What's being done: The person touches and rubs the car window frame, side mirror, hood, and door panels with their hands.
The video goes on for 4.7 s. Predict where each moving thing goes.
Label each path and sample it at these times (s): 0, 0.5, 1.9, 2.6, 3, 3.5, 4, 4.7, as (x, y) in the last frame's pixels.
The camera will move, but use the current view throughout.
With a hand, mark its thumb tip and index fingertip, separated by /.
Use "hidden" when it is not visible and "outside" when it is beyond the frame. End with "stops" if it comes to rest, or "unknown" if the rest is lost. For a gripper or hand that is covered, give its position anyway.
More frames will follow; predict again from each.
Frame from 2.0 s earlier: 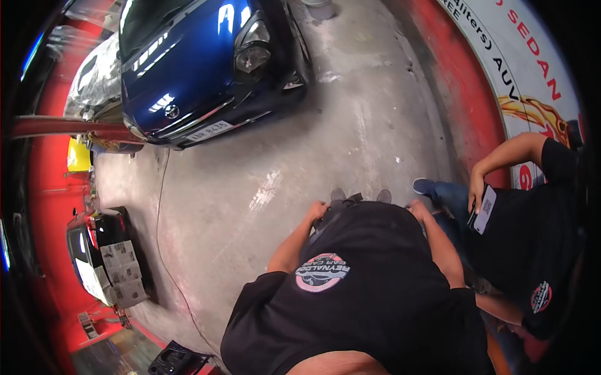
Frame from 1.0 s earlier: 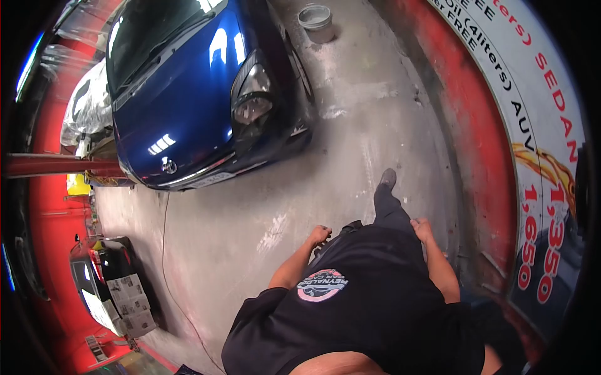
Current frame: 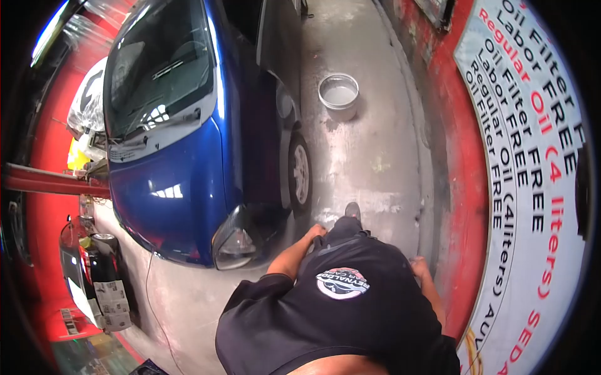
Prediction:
left hand: (332, 227)/(327, 231) (356, 132)/(354, 140) (328, 9)/(329, 13) outside outside stops
right hand: (408, 261)/(410, 259) (429, 158)/(429, 157) (386, 21)/(388, 25) outside outside outside outside outside

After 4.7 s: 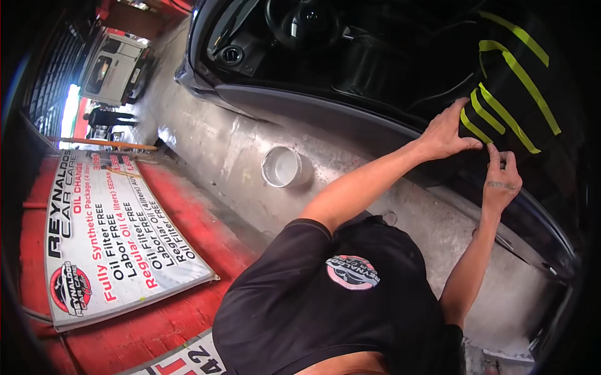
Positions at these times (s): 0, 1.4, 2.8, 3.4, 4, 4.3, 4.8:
dark gray car door: (347, 120) (343, 112) (329, 113) (315, 98) (339, 110) (343, 107) (355, 114)
left hand: (478, 150)/(465, 98) (314, 220)/(312, 219) (265, 213)/(270, 209) (239, 212)/(242, 211) (243, 225)/(245, 227) (256, 226)/(259, 227) (258, 220)/(260, 224)
right hand: (493, 145)/(497, 157) (466, 149)/(469, 153) (238, 96)/(233, 86) (253, 93)/(246, 85) (252, 98)/(241, 86) (250, 98)/(249, 81) (328, 92)/(341, 87)

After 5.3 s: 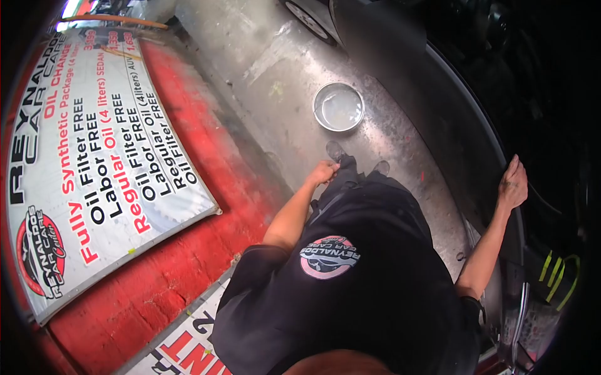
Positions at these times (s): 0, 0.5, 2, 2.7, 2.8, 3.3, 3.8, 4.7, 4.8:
dark gray car door: (460, 136) (465, 148) (418, 72) (421, 66) (420, 65) (419, 73) (425, 79) (429, 92) (426, 85)
left hand: (337, 164)/(336, 171) (327, 182)/(326, 187) (330, 93)/(331, 93) (339, 29)/(324, 22) (339, 30)/(326, 23) (330, 4)/outside (360, 54)/(366, 44) outside outside
right hand: (514, 157)/(517, 160) (515, 158)/(517, 160) (387, 26)/(407, 16) (392, 28)/(410, 17) (393, 29)/(413, 20) (381, 22)/(404, 13) (382, 21)/(407, 12) (395, 23)/(415, 18) (398, 25)/(418, 20)

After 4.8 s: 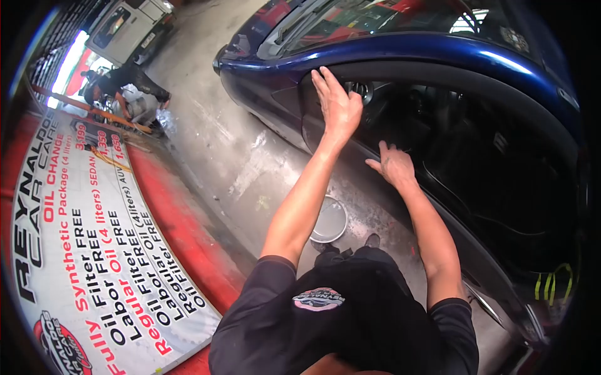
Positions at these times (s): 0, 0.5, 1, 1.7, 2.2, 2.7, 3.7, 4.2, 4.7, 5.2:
dark gray car door: (399, 197) (402, 193) (400, 198) (373, 196) (373, 191) (373, 191) hidden hidden hidden hidden
left hand: (351, 94)/(320, 69) (453, 122)/(450, 73) (313, 223)/(311, 214) (219, 251)/(219, 249) (201, 196)/(204, 197) (192, 153)/(195, 153) (184, 61)/(186, 63) (216, 27)/(218, 29) outside outside
right hand: (370, 163)/(386, 149) (382, 157)/(388, 135) (374, 164)/(383, 140) (349, 152)/(358, 131) (284, 89)/(296, 70) (288, 102)/(295, 91) (214, 40)/(219, 40) (241, 20)/(246, 22) outside outside

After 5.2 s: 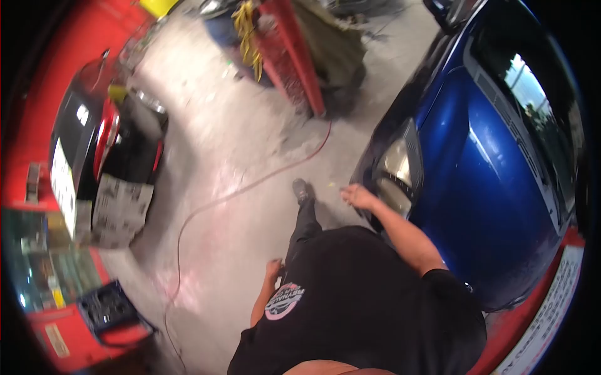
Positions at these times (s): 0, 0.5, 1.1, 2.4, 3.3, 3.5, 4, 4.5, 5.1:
left hand: (281, 258)/(282, 257) (277, 123)/(278, 126) (361, 61)/(361, 62) (457, 17)/(465, 16) (454, 16)/(461, 18) (457, 17)/(461, 17) (448, 25)/(453, 25) (459, 23)/(466, 21) (458, 100)/(465, 103)
right hand: (341, 194)/(339, 189) (363, 98)/(363, 98) (440, 24)/(441, 23) (462, 34)/(472, 34) (462, 32)/(473, 34) (462, 29)/(473, 32) (420, 54)/(424, 57) (377, 113)/(380, 121) (350, 173)/(352, 180)

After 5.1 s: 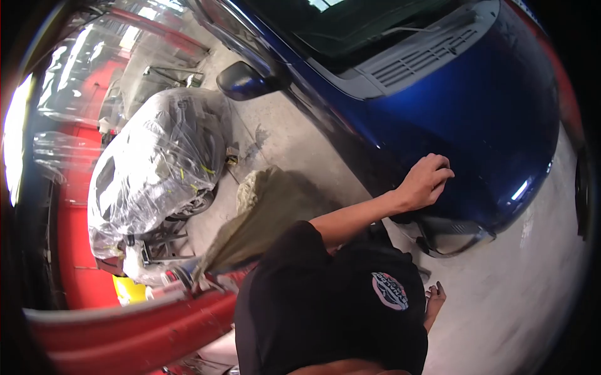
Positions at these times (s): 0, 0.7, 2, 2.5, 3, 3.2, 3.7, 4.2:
left hand: (441, 182)/(450, 176) (491, 224)/(491, 207) (572, 178)/(569, 178) (571, 130)/(569, 132) unknown
right hand: (434, 287)/(438, 282) (485, 316)/(486, 310) unknown

